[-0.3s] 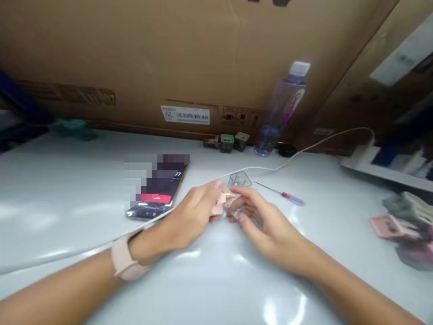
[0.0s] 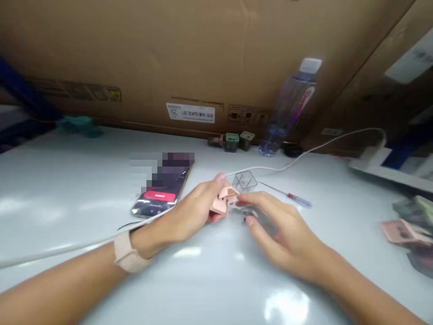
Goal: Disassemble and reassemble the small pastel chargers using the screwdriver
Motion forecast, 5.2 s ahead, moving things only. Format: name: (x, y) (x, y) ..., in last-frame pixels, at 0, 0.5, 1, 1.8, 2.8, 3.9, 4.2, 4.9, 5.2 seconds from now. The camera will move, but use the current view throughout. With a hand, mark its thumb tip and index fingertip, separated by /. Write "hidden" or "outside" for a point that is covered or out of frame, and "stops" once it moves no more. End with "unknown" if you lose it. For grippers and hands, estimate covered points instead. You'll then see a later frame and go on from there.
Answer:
pink plastic casing: (224, 200) (228, 209) (231, 214) (234, 201) hidden hidden hidden hidden hidden
screwdriver with purple and red handle: (288, 195) (288, 195) (288, 195) (288, 195) (285, 207) (280, 203) (272, 209) (272, 212) (272, 214)
left hand: (230, 173)/(227, 210) (234, 184)/(223, 218) (240, 189)/(222, 225) (236, 195)/(230, 211) (243, 220)/(239, 214) (239, 225)/(240, 217) stops
right hand: (250, 219)/(236, 203) (250, 215)/(237, 203) (243, 212)/(238, 205) (256, 214)/(256, 222) (290, 211)/(300, 215) (277, 195)/(281, 206) (270, 201)/(273, 212) (269, 208)/(271, 216) (268, 208)/(270, 217)

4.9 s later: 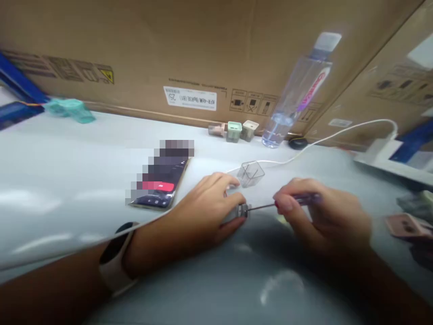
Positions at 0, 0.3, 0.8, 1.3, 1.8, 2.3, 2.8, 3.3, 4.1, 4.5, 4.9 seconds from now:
screwdriver with purple and red handle: (280, 203) (279, 205) (279, 206) (278, 209) (281, 209) (282, 213) (278, 207) (277, 206) (278, 200) (279, 203) (278, 207)
right hand: (276, 198)/(278, 207) (275, 199)/(277, 208) (270, 204)/(272, 211) (281, 197)/(292, 225) (284, 208)/(288, 220) (283, 201)/(291, 218) (272, 195)/(284, 209) (282, 204)/(278, 211) (284, 201)/(283, 207) (280, 194)/(299, 212) (280, 207)/(279, 211)

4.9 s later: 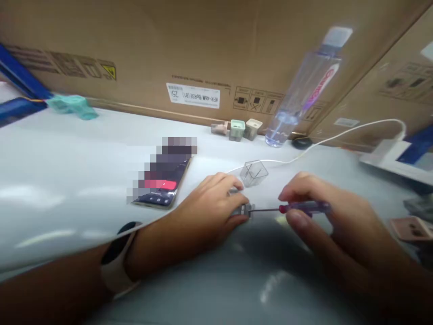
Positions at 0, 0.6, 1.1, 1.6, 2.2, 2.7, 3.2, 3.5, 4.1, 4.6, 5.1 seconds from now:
screwdriver with purple and red handle: (286, 209) (285, 199) (286, 198) (285, 199) (288, 201) (292, 200) (285, 206) (288, 202) (290, 204) stops
right hand: (286, 208)/(285, 212) (280, 199)/(280, 201) (286, 191)/(283, 191) (287, 193)/(291, 198) (286, 194)/(284, 187) (292, 191)/(289, 190) (285, 199)/(283, 201) (288, 195)/(286, 199) (290, 198)/(288, 201) (288, 201)/(286, 204) (290, 201)/(281, 194)

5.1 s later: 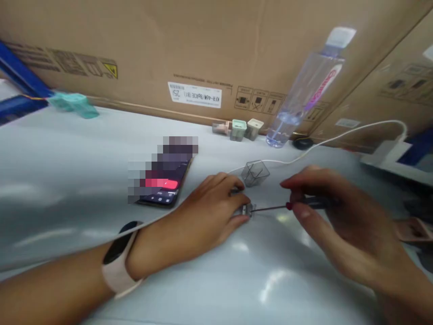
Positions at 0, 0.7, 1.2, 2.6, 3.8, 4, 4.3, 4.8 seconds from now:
right hand: (293, 201)/(284, 195) (289, 198)/(287, 196) (288, 198)/(288, 199) (293, 200)/(293, 206) (292, 201)/(293, 210) stops

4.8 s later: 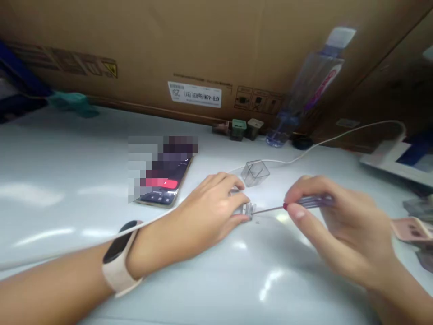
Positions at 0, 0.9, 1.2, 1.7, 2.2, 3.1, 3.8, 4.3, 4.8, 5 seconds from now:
left hand: (248, 216)/(249, 207) (247, 217)/(248, 207) (247, 217)/(249, 207) (248, 217)/(249, 207) (248, 217)/(248, 207) (252, 222)/(251, 212) (251, 219)/(253, 213) stops
right hand: (292, 205)/(292, 213) (292, 201)/(294, 209) (293, 202)/(293, 208) (287, 203)/(287, 208) (286, 201)/(282, 208) (286, 193)/(293, 217) (290, 200)/(294, 217) (291, 194)/(289, 207) (283, 194)/(295, 223) (284, 197)/(298, 222)

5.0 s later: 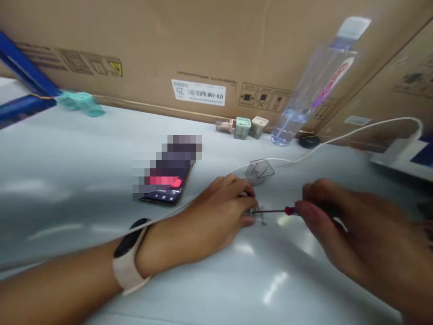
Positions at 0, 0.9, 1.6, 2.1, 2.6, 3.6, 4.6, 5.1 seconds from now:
small grey inner module: (250, 212) (249, 213) (247, 211) (251, 215) (249, 221) (246, 216) stops
screwdriver with purple and red handle: (292, 210) hidden (284, 208) (287, 220) (288, 229) (287, 216) stops
left hand: (255, 218)/(259, 214) (252, 217)/(258, 215) (254, 218)/(257, 213) (252, 220)/(260, 218) (251, 227)/(259, 229) (254, 224)/(258, 220) (251, 220)/(252, 213) (250, 219)/(258, 216)

